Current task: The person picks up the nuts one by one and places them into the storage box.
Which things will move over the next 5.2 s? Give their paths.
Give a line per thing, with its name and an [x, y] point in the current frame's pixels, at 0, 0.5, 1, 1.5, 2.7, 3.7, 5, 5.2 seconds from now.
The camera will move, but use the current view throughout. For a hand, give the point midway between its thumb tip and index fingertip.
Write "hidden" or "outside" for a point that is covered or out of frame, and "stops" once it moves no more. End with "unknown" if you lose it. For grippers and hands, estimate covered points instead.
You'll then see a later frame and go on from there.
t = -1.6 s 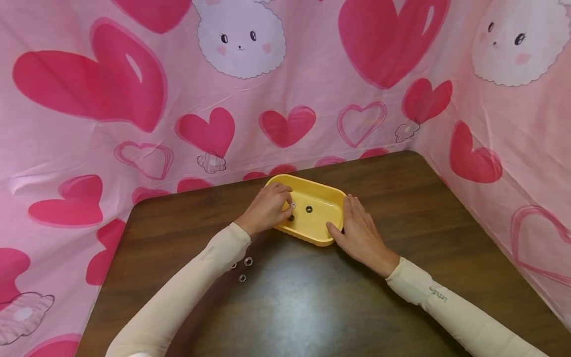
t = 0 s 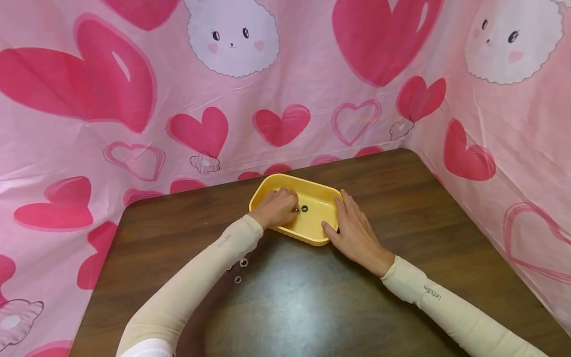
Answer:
left hand: [297, 213] [295, 210] [282, 205] [266, 208] [246, 224] [231, 256] [223, 270] [224, 269]

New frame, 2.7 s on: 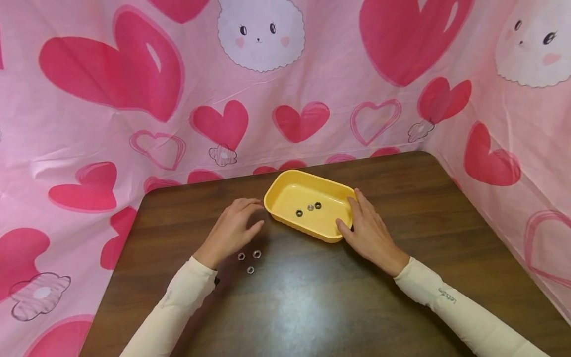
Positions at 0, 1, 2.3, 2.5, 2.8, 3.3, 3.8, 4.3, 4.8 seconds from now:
silver hex nut: [241, 256] [241, 256] [241, 256] [241, 256] [240, 256] [239, 249] [242, 240] [254, 226] [263, 213]
left hand: [262, 217] [246, 248] [237, 261] [238, 260] [239, 260] [238, 254] [240, 245] [252, 230] [262, 218]

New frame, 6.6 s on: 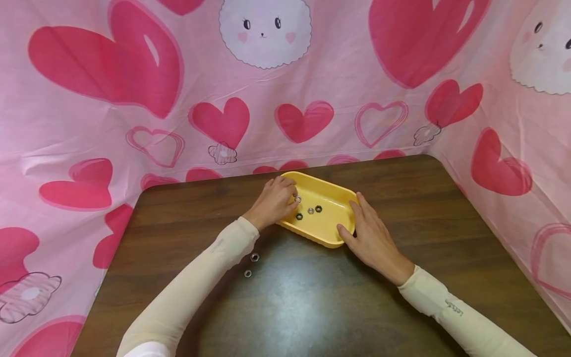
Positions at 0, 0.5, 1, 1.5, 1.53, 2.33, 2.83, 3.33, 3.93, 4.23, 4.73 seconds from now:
left hand: [297, 201] [300, 202] [301, 201] [301, 203] [301, 203] [301, 198] [292, 195] [276, 200] [261, 216] [252, 232] [250, 254]

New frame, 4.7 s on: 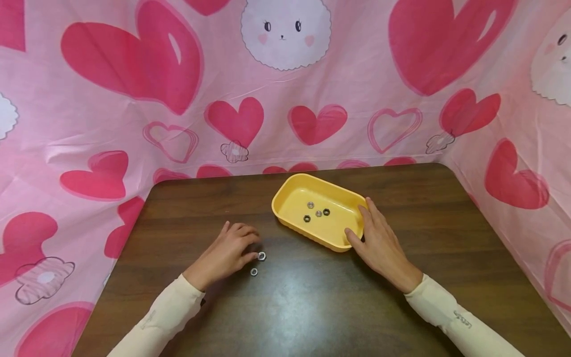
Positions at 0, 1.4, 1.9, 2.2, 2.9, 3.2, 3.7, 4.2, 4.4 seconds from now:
large silver hex nut: [261, 256] [259, 254] [258, 242] [262, 234] [275, 220] [281, 213] [288, 206] [296, 203] [298, 203]
left hand: [258, 253] [259, 260] [257, 247] [261, 238] [274, 223] [280, 217] [287, 210] [295, 206] [297, 205]

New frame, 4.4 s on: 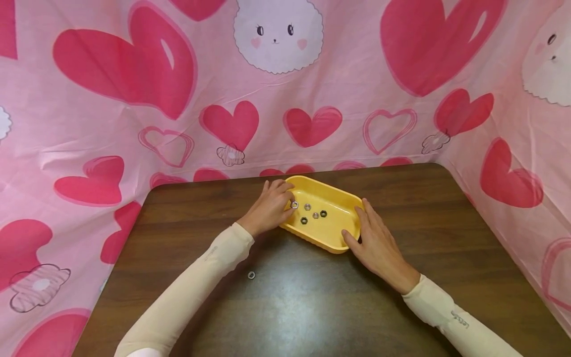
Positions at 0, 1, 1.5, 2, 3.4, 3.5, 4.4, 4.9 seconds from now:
left hand: [294, 208] [299, 207] [300, 208] [299, 209] [287, 208] [285, 210] [272, 222] [266, 235]

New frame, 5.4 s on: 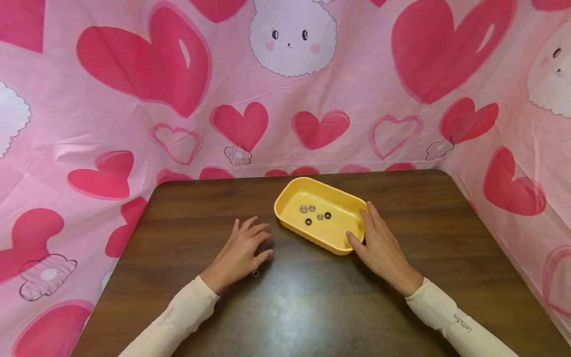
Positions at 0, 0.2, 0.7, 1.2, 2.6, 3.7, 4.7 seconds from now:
small silver hex nut: [255, 273] [255, 273] [255, 273] [255, 273] [262, 245] [289, 221] [312, 215]
left hand: [271, 248] [269, 253] [263, 266] [258, 273] [261, 251] [288, 226] [314, 218]

